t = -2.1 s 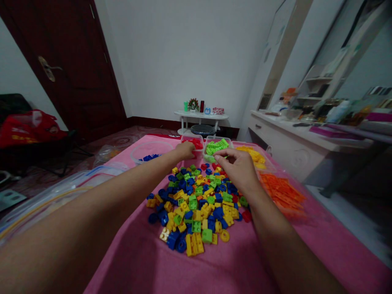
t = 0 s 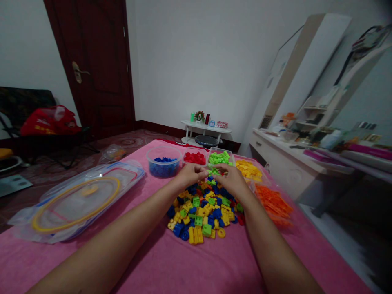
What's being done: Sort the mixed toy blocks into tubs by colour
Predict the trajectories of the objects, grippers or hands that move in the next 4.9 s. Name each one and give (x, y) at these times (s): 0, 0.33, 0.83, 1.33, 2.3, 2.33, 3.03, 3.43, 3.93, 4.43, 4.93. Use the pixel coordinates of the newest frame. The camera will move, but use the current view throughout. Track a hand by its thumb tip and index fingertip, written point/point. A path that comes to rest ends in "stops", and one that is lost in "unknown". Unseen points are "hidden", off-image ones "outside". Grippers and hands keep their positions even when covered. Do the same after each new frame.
small bunch of green blocks: (213, 171) (212, 170) (222, 167) (222, 153) hidden hidden hidden hidden hidden hidden hidden
left hand: (211, 174)/(207, 179) (212, 173)/(207, 179) (199, 161)/(199, 166) (195, 164)/(196, 167) (195, 166)/(196, 168) (195, 166)/(196, 168) (195, 164)/(196, 166) (191, 173)/(192, 173) (184, 199)/(186, 187) (187, 196)/(188, 189) (187, 188)/(192, 188)
right hand: (215, 176)/(213, 168) (207, 177)/(207, 165) (213, 168)/(216, 165) (216, 156)/(221, 148) (222, 200)/(223, 185) (224, 203)/(226, 187) (200, 180)/(199, 175) (199, 182)/(193, 178) (200, 184)/(196, 182) (202, 176)/(209, 179) (210, 208)/(208, 204)

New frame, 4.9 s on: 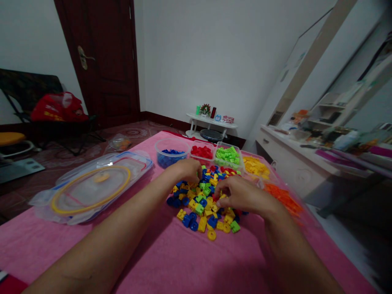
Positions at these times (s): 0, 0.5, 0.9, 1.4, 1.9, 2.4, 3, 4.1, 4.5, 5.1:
pile of mixed toy blocks: (206, 201) (206, 201) (206, 201) (206, 201) (206, 201) (206, 201) (207, 198) (215, 202) stops
small bunch of yellow blocks: hidden (218, 195) (215, 168) (219, 168) (220, 171) (257, 152) hidden hidden hidden hidden
left hand: (195, 181)/(200, 182) (198, 181)/(202, 180) (213, 166)/(213, 164) (216, 166)/(216, 165) (220, 163)/(214, 163) (213, 163)/(213, 165) (202, 154)/(203, 155) (190, 173)/(197, 172) (196, 174)/(194, 175) (188, 180)/(191, 177)
right hand: (220, 202)/(217, 198) (221, 196)/(221, 196) (217, 169)/(217, 168) (214, 169)/(214, 168) (210, 171)/(211, 169) (249, 152)/(253, 153) (192, 194)/(188, 185) (219, 180)/(213, 179) (220, 180)/(215, 173) (215, 187)/(211, 180)

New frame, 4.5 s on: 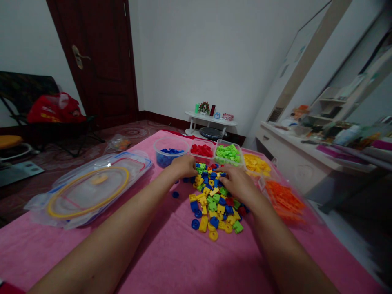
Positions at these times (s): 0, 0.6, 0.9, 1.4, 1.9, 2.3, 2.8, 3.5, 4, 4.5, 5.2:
small bunch of blue blocks: hidden hidden hidden (197, 163) (204, 163) (215, 168) (208, 168) hidden hidden hidden hidden
small bunch of green blocks: hidden hidden hidden hidden hidden hidden hidden (212, 203) (217, 195) (223, 191) (229, 186)
left hand: (196, 172)/(194, 174) (188, 180)/(191, 176) (190, 182)/(192, 177) (197, 169)/(200, 168) (207, 170)/(212, 168) (213, 170)/(218, 164) (215, 160)/(219, 163) (193, 151)/(192, 147) (206, 168)/(212, 164) (195, 174)/(200, 172) (213, 165)/(211, 166)
right hand: (220, 178)/(215, 171) (216, 186)/(212, 178) (217, 185)/(214, 179) (222, 191)/(215, 185) (224, 191)/(222, 187) (229, 169)/(225, 163) (217, 163)/(217, 156) (214, 178)/(212, 177) (213, 199)/(215, 195) (226, 181)/(230, 180) (228, 191)/(230, 189)

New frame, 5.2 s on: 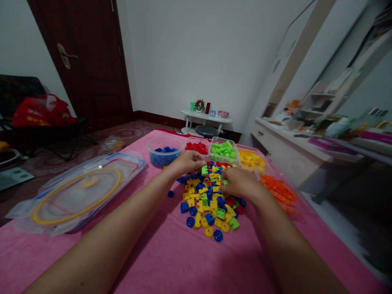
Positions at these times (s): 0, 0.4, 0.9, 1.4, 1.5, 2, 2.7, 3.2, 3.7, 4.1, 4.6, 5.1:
small bunch of green blocks: (224, 182) (213, 167) (217, 169) (229, 147) hidden hidden hidden hidden hidden hidden hidden hidden
small bunch of red blocks: hidden hidden hidden hidden hidden hidden hidden hidden (230, 173) (228, 174) (227, 175) (217, 165)
left hand: (207, 163)/(206, 164) (211, 159)/(208, 161) (214, 167)/(209, 168) (202, 162)/(204, 162) (202, 164)/(204, 162) (205, 170)/(203, 165) (201, 163)/(198, 169) (200, 163)/(196, 169) (201, 165)/(197, 170) (200, 166)/(197, 170) (200, 166)/(197, 170) (211, 155)/(213, 158)
right hand: (223, 188)/(225, 185) (208, 167)/(208, 162) (209, 171)/(208, 170) (226, 144)/(228, 146) (229, 141)/(230, 142) (222, 159)/(220, 162) (213, 164)/(214, 168) (209, 163)/(210, 163) (231, 176)/(225, 172) (228, 180)/(225, 175) (229, 179)/(224, 175) (214, 169)/(213, 164)

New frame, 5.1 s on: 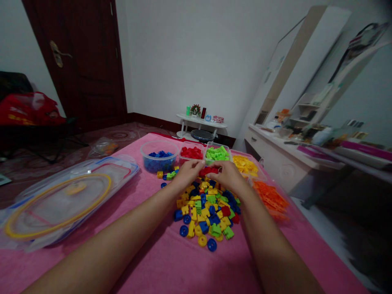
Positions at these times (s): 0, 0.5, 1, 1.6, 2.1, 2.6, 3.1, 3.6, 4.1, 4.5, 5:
small bunch of red blocks: (211, 171) (213, 167) (199, 172) (196, 152) hidden hidden hidden hidden hidden hidden hidden
small bunch of green blocks: hidden hidden hidden hidden hidden (210, 198) (214, 175) (210, 174) (208, 174) (204, 174) (221, 152)
left hand: (205, 161)/(208, 164) (202, 164)/(204, 167) (205, 162)/(207, 165) (202, 143)/(200, 141) (206, 175)/(207, 178) (193, 180)/(200, 175) (190, 185)/(196, 179) (196, 182)/(198, 178) (202, 175)/(202, 172) (208, 168)/(206, 169) (189, 147)/(190, 154)
right hand: (209, 175)/(207, 169) (212, 170)/(209, 163) (212, 159)/(212, 153) (234, 157)/(231, 155) (218, 181)/(214, 180) (214, 205)/(209, 199) (212, 179)/(210, 176) (209, 178)/(205, 175) (206, 177)/(203, 173) (199, 178)/(197, 175) (216, 155)/(220, 152)

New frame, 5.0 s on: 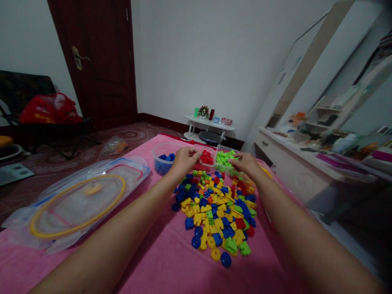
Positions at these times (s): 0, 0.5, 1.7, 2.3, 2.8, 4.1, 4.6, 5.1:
small bunch of blue blocks: hidden hidden hidden hidden hidden (201, 192) (212, 174) (211, 175)
left hand: (202, 153)/(202, 159) (197, 142)/(198, 146) (199, 167)/(199, 168) (183, 183)/(188, 184) (182, 205)/(185, 195) (193, 196)/(200, 192) (208, 179)/(213, 173) (219, 171)/(219, 172)
right hand: (228, 161)/(232, 158) (182, 179)/(183, 173) (216, 193)/(216, 193) (202, 192)/(195, 189) (201, 204)/(196, 195) (209, 203)/(203, 199) (222, 179)/(218, 174) (221, 177)/(216, 168)

